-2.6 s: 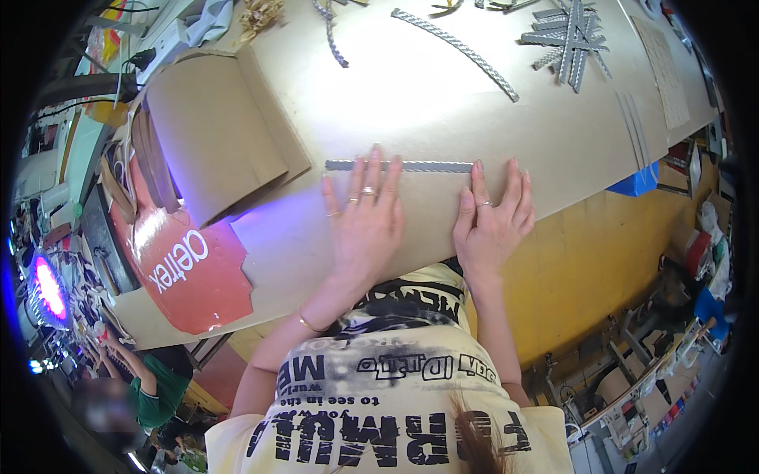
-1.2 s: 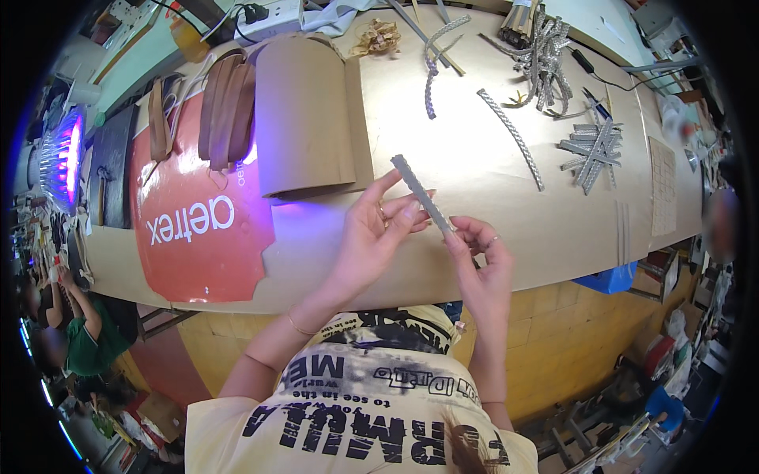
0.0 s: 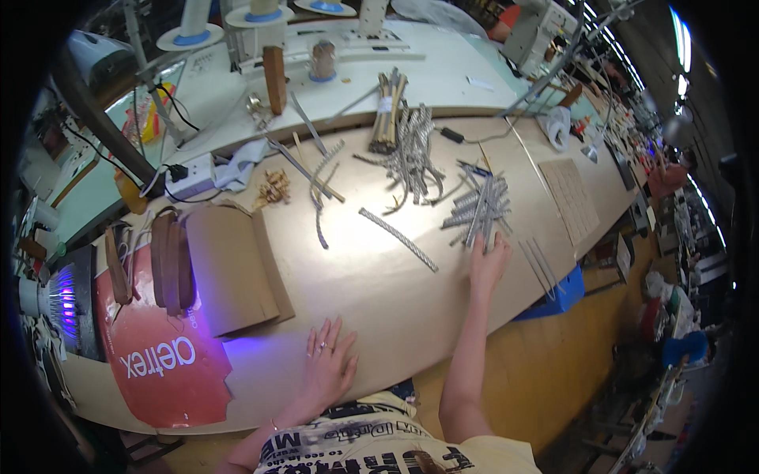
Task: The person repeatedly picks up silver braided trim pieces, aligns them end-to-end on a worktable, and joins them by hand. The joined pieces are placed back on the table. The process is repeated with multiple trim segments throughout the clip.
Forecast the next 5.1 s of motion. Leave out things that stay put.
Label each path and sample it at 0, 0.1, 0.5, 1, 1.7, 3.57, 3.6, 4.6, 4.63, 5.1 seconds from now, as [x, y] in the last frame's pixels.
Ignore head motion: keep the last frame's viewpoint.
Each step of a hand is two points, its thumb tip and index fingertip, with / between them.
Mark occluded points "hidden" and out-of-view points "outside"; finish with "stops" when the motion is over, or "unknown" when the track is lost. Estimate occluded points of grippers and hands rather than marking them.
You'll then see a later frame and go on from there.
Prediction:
silver braided trim strip: [400, 237] [400, 237] [400, 237] [400, 237] [400, 237] [356, 296] [356, 300] [302, 338] [307, 346] [349, 314]
curved silver braided trim strip: hidden hidden [421, 172] [423, 168] [381, 212] stops
left hand: [353, 358]/[354, 337] [358, 358]/[364, 340] outside [418, 396]/[433, 411] [336, 365]/[337, 346] [339, 344]/[335, 318] [336, 339]/[330, 313] [285, 253]/[292, 274] [296, 260]/[300, 281] [326, 288]/[316, 274]
right hand: [482, 232]/[494, 231] [465, 223]/[479, 218] [430, 164]/[436, 164] [444, 172]/[436, 171] [401, 231]/[408, 214] [369, 307]/[377, 298] [369, 308]/[378, 300] [338, 385]/[339, 391] [340, 392]/[340, 397] [504, 276]/[504, 276]

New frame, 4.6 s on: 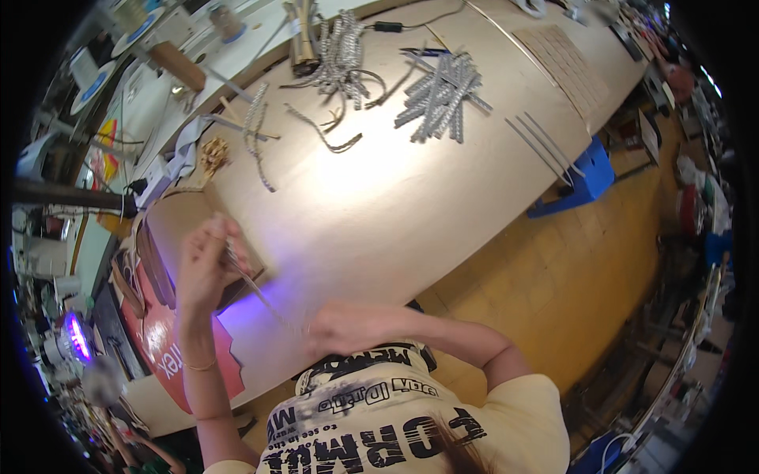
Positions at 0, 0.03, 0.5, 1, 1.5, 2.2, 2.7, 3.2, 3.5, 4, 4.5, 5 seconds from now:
silver braided trim strip: [259, 294] [266, 300] [328, 251] [323, 254] [338, 254] [336, 253] [336, 253] [336, 253] [333, 255] [333, 255] [342, 249] [340, 251]
thin gray backing strip: [537, 152] [537, 152] [537, 152] [535, 142] [436, 188] [316, 283] [317, 259] [319, 258] [317, 258] [316, 258] [329, 251] [328, 253]
left hand: [209, 217]/[228, 233] [223, 219]/[238, 238] [290, 232]/[281, 221] [341, 291]/[325, 255] [367, 291]/[349, 256] [306, 292]/[312, 286] [309, 284]/[295, 263] stops
right hand: [306, 335]/[318, 340] [309, 342]/[320, 347] [497, 165]/[500, 165] [536, 129]/[546, 142] [443, 190]/[448, 196] [312, 285]/[320, 273] [307, 257]/[319, 260] [307, 253]/[319, 256] [307, 252]/[318, 255] [306, 252]/[317, 255] [319, 250]/[333, 255] [317, 251]/[331, 256]

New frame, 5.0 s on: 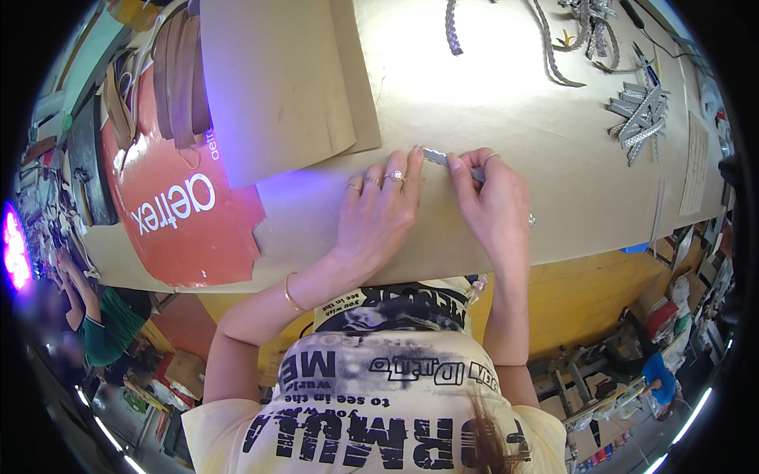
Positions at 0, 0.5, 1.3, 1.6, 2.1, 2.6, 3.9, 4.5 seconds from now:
left hand: [410, 184]/[415, 150] [422, 199]/[431, 156] [413, 190]/[427, 151] [414, 193]/[437, 155] [421, 193]/[459, 163] [415, 195]/[464, 162] [438, 207]/[480, 175] [442, 210]/[491, 185]
right hand: [455, 158]/[462, 171] [453, 158]/[461, 171] [485, 169]/[488, 185] [486, 171]/[489, 185] [483, 171]/[489, 185] [503, 191]/[504, 205] [514, 203]/[514, 217] [517, 204]/[514, 218]

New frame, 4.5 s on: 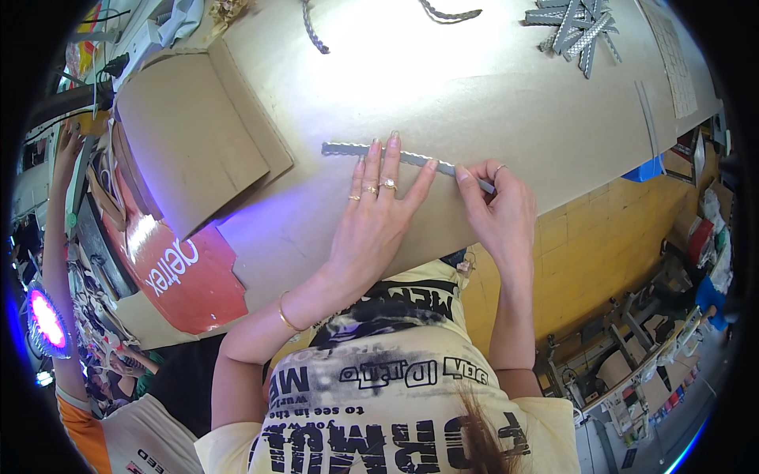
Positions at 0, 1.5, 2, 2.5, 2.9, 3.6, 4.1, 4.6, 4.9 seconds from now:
silver braided trim strip: [415, 158] [412, 158] [408, 159] [401, 156] [400, 155] [403, 157] [592, 55] [583, 49] [583, 49]
thin gray backing strip: [415, 160] [412, 160] [408, 161] [402, 158] [400, 157] [403, 157] [592, 55] [583, 49] [583, 49]
thin gray backing strip: [648, 121] [648, 121] [648, 121] [648, 121] [648, 121] [648, 121] [648, 121] [637, 114] [636, 106]
left hand: [392, 201]/[429, 159] [401, 197]/[451, 164] [397, 206]/[453, 170] [412, 207]/[440, 163] [364, 183]/[337, 129] [348, 189]/[310, 148] [346, 193]/[321, 154] [350, 198]/[339, 160] [374, 172]/[387, 134]
right hand: [464, 169]/[471, 184] [484, 188]/[486, 198] [490, 190]/[490, 198] [428, 210]/[458, 163] [426, 209]/[465, 162] [438, 179]/[450, 168] [593, 70]/[598, 76] [635, 105]/[640, 113] [632, 91]/[635, 108]

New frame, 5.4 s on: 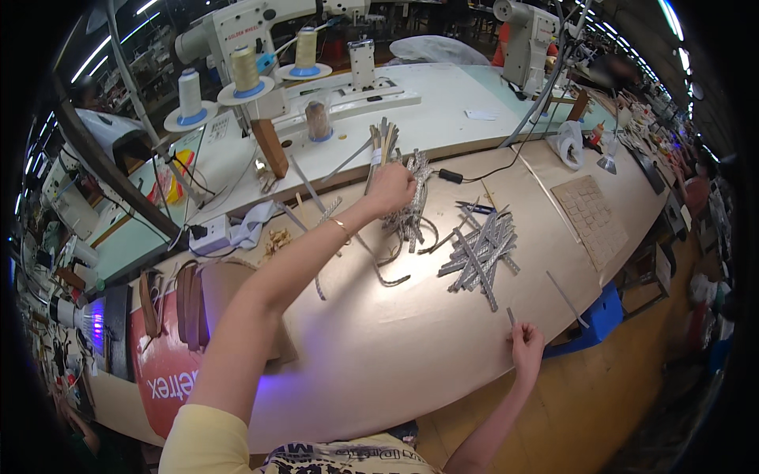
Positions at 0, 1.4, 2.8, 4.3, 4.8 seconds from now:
thin gray backing strip: [518, 332] [488, 347] [415, 368] [366, 381] [365, 378]
silver braided trim strip: hidden [369, 338] [372, 363] [377, 377] [376, 374]
silver braided trim strip: hidden [355, 329] [311, 363] stops
left hand: [417, 189]/[408, 188] [361, 313]/[345, 286] [370, 381]/[372, 359] [336, 403]/[338, 382] [337, 398]/[337, 374]
right hand: [516, 321]/[514, 331] [490, 339]/[487, 340] [413, 361]/[415, 364] [353, 373]/[359, 379] [352, 370]/[359, 375]

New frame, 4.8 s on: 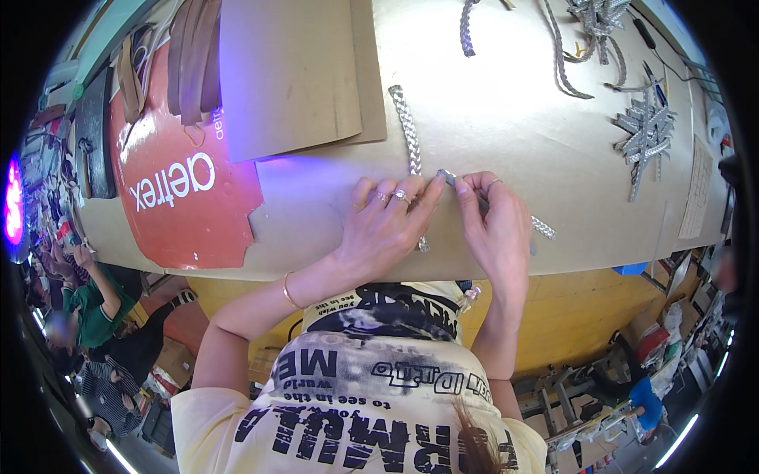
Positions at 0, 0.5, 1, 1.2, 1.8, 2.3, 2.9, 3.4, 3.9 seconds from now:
left hand: [417, 213]/[436, 181] [417, 206]/[435, 174] [412, 208]/[431, 174] [413, 209]/[432, 176] [426, 224]/[448, 182] [426, 221]/[454, 180] [427, 220]/[479, 193] [430, 218]/[484, 193] [446, 226]/[493, 195]
right hand: [463, 182]/[466, 192] [472, 189]/[474, 199] [476, 192]/[477, 202] [475, 190]/[477, 201] [494, 201]/[499, 213] [500, 200]/[501, 213] [506, 201]/[510, 218] [521, 208]/[522, 223] [518, 205]/[521, 223]

